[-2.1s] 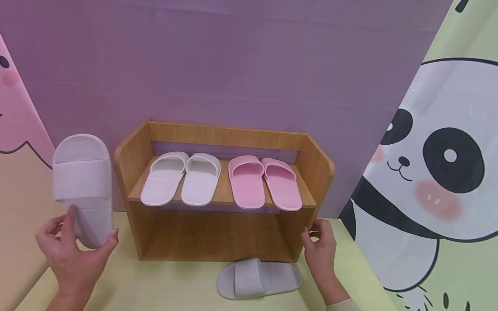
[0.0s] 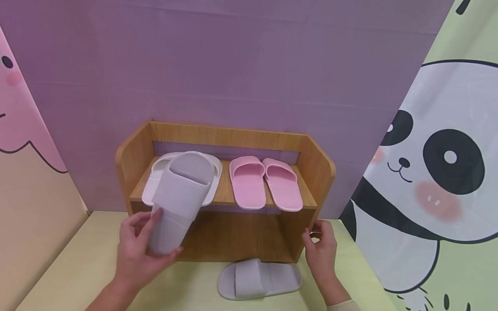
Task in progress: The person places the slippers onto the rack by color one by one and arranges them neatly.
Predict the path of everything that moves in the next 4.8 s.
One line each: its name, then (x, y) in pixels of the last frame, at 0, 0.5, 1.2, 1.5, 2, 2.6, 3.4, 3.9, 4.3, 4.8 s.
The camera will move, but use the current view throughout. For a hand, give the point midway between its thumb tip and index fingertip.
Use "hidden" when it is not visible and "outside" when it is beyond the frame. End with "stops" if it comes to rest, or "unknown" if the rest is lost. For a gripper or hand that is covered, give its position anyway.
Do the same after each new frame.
gray ribbed slipper: (180, 202) (199, 211) (218, 224) (226, 231) (236, 241) (246, 254) (239, 248) (232, 241) (223, 237) (215, 233)
left hand: (182, 227) (195, 233) (212, 242) (218, 248) (224, 258) (231, 267) (230, 261) (227, 253) (224, 247) (219, 242)

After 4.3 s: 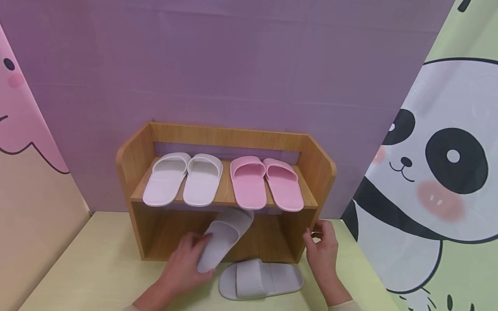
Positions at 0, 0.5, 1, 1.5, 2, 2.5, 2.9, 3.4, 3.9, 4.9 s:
gray ribbed slipper: (224, 238) (216, 233) (211, 232) (209, 233) (209, 235) (210, 237) (210, 238) (209, 240) stops
left hand: (225, 248) (220, 242) (217, 242) (217, 245) (218, 247) (221, 250) (221, 250) (218, 248) (200, 244) (149, 227)

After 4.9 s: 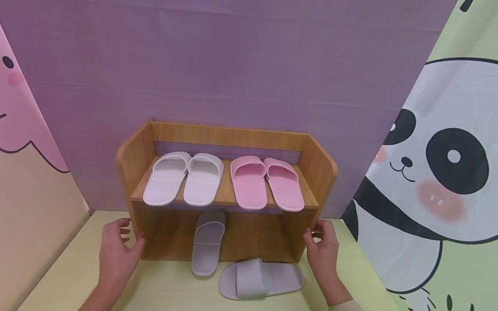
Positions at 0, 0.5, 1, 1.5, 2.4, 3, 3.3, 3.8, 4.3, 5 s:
gray ribbed slipper: (261, 279) (261, 279) (261, 279) (261, 279) (261, 279) (259, 278) (258, 279) (257, 281) (257, 278) (257, 255)
right hand: (317, 223) (318, 223) (317, 223) (320, 225) (283, 272) (278, 277) (277, 276) (277, 278) (280, 277) (281, 261)

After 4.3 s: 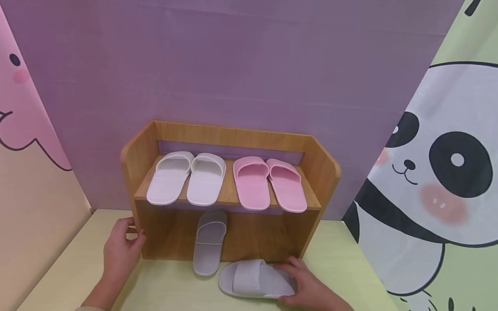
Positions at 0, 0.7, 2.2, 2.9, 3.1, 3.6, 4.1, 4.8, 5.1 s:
gray ribbed slipper: (258, 279) (259, 256) (256, 230) (252, 229) (251, 228) (249, 230) (246, 229) (244, 232) (243, 234)
right hand: (281, 278) (283, 262) (273, 239) (269, 238) (266, 238) (265, 239) (262, 239) (259, 241) (256, 244)

